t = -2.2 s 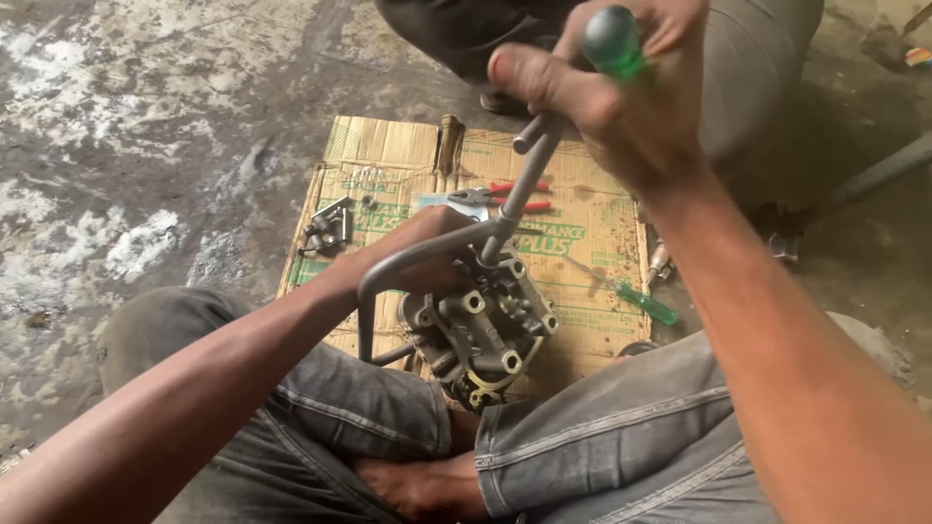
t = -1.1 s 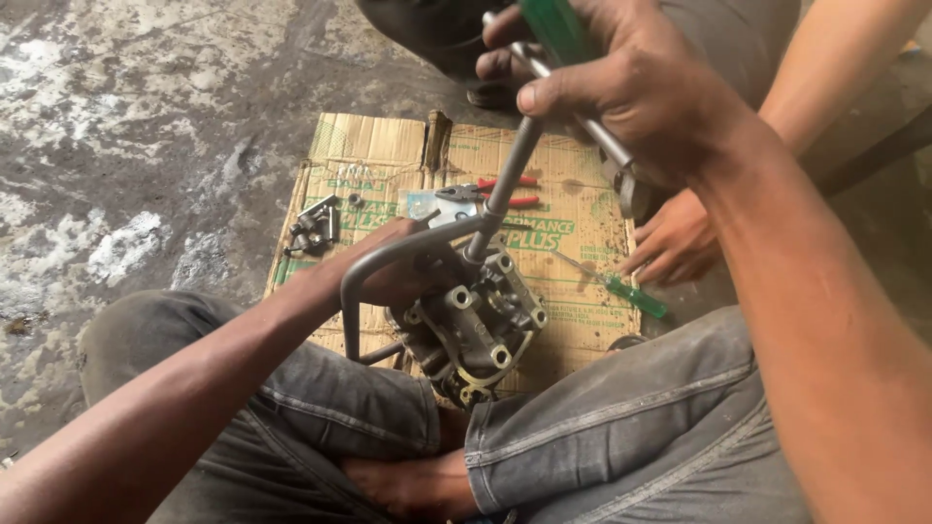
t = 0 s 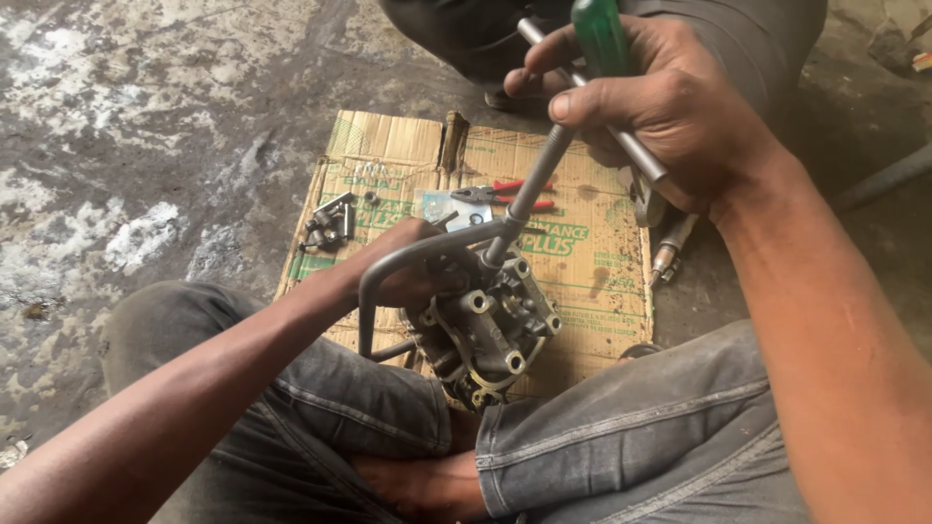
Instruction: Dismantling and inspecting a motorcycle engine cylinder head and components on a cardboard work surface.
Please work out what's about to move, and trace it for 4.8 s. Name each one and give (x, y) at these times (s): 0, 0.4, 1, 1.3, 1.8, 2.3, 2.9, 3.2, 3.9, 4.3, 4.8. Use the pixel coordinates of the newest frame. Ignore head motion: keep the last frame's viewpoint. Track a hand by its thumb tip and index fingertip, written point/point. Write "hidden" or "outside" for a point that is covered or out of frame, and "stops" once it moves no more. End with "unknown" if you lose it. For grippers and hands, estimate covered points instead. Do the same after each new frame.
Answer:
green-handled screwdriver: (609, 55) (644, 158) (567, 264) (569, 262) (561, 267) (564, 266) (558, 268) (561, 267) (560, 264) (562, 269) (563, 272)
right hand: (560, 107)/(536, 72) (663, 89)/(623, 111) (568, 249)/(574, 240) (572, 250)/(574, 243) (567, 252)/(571, 243) (572, 250)/(574, 241) (563, 252)/(570, 242) (567, 251)/(571, 242) (569, 248)/(570, 241) (572, 253)/(572, 248) (575, 253)/(576, 250)

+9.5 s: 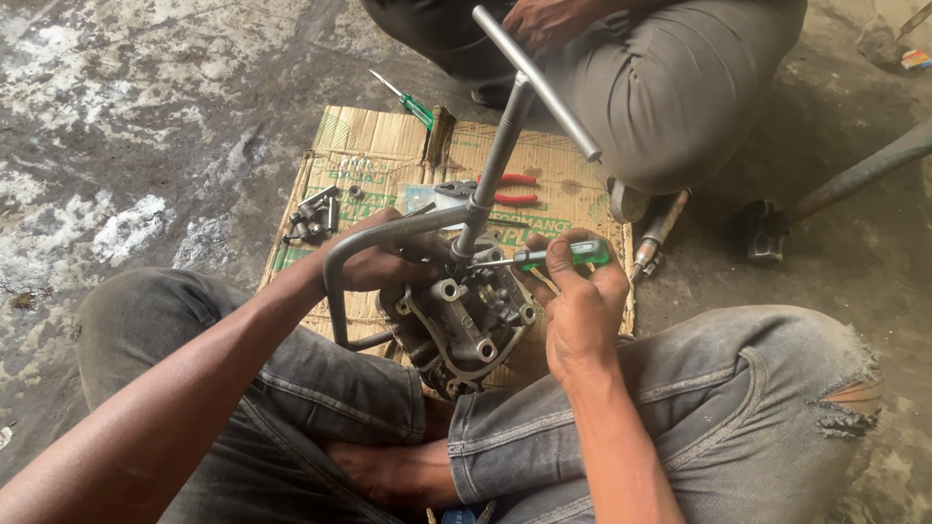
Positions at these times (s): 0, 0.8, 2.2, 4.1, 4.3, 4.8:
green-handled screwdriver: (542, 258) (540, 259) (567, 257) (617, 54) (599, 52) (579, 89)
right hand: (556, 244)/(558, 238) (552, 243)/(554, 237) (586, 237)/(588, 234) (570, 108)/(558, 90) (549, 110)/(558, 114) (564, 114)/(535, 105)

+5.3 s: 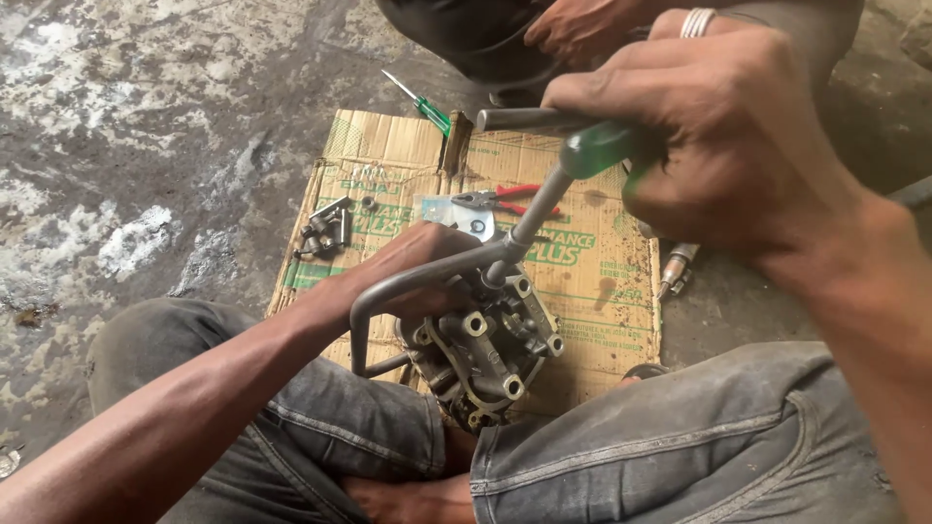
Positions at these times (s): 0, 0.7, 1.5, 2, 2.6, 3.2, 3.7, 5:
green-handled screwdriver: (612, 148) (652, 150) (595, 320) (570, 312) (583, 315) (583, 321) (578, 324) (571, 325)
right hand: (608, 130)/(557, 104) (651, 127)/(593, 109) (572, 281)/(561, 297) (536, 310)/(541, 296) (550, 310)/(559, 294) (544, 316)/(554, 304) (545, 320)/(550, 311) (534, 323)/(542, 310)

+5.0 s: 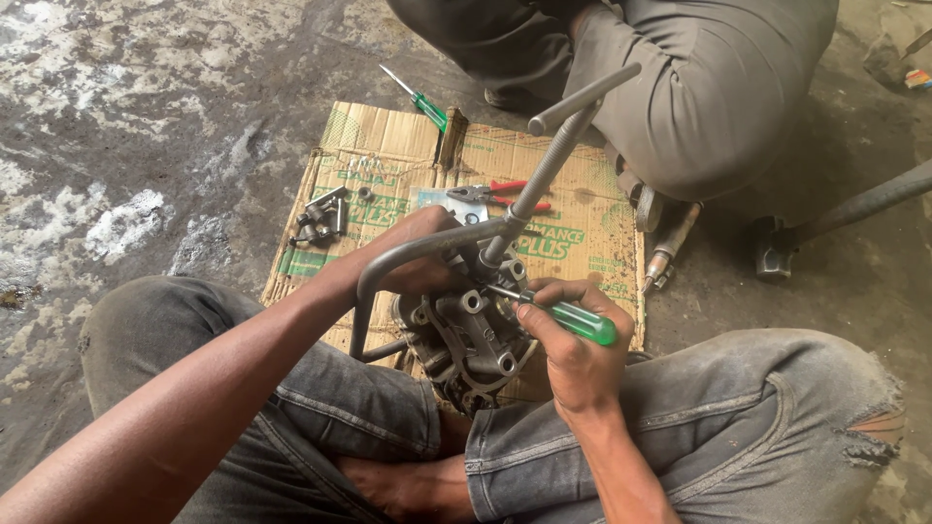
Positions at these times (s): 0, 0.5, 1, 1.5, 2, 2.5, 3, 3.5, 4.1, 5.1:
green-handled screwdriver: (561, 311) (559, 313) (572, 312) (550, 326) (507, 330) (494, 328) (504, 329) (605, 156) (597, 212) (599, 196)
T-handle valve spring compressor: (510, 226) (510, 226) (508, 226) (511, 235) (513, 233) (510, 232) (506, 229) (505, 224) (514, 248) (520, 243)
left hand: (469, 277)/(466, 262) (465, 279)/(472, 264) (470, 270)/(469, 267) (466, 277)/(467, 276) (463, 284)/(463, 274) (463, 279)/(463, 272) (472, 280)/(473, 266) (466, 290)/(475, 277) stops
right hand: (525, 309)/(533, 297) (525, 309)/(532, 300) (541, 313)/(544, 302) (528, 324)/(508, 295) (500, 337)/(488, 292) (502, 340)/(490, 293) (513, 346)/(495, 297) (557, 146)/(586, 36) (557, 161)/(549, 133) (551, 157)/(548, 138)

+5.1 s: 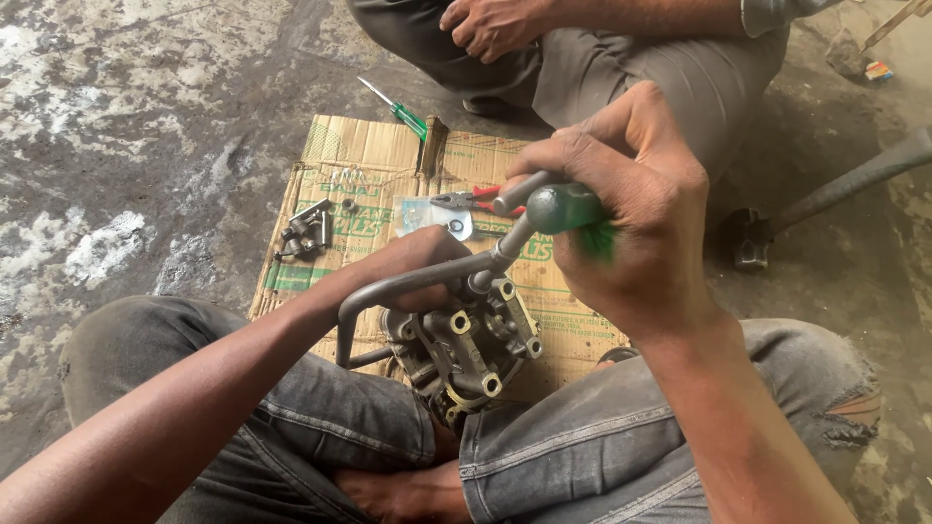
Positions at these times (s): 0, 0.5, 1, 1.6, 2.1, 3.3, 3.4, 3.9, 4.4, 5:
green-handled screwdriver: (571, 213) (569, 209) (568, 205) (568, 202) (601, 210) (505, 208) (505, 212) (504, 213) (501, 213) (495, 209)
T-handle valve spring compressor: (498, 261) (498, 260) (497, 262) (501, 261) (494, 260) (475, 279) (479, 280) stops
metal engine cylinder head: (465, 345) (462, 344) (463, 344) (464, 344) (461, 343) (476, 355) stops
left hand: (449, 295)/(458, 293) (454, 304)/(464, 293) (456, 299)/(467, 291) (454, 302)/(468, 287) (452, 294)/(460, 292) (492, 382)/(446, 308) (490, 378)/(449, 312) (483, 379)/(459, 315) (486, 379)/(468, 305) (487, 379)/(461, 324)
right hand: (524, 176)/(519, 160) (517, 177)/(517, 162) (518, 169)/(514, 162) (520, 168)/(518, 165) (538, 194)/(502, 146) (471, 193)/(470, 157) (481, 189)/(466, 153) (469, 196)/(469, 156) (469, 189)/(474, 162) (463, 189)/(467, 157)

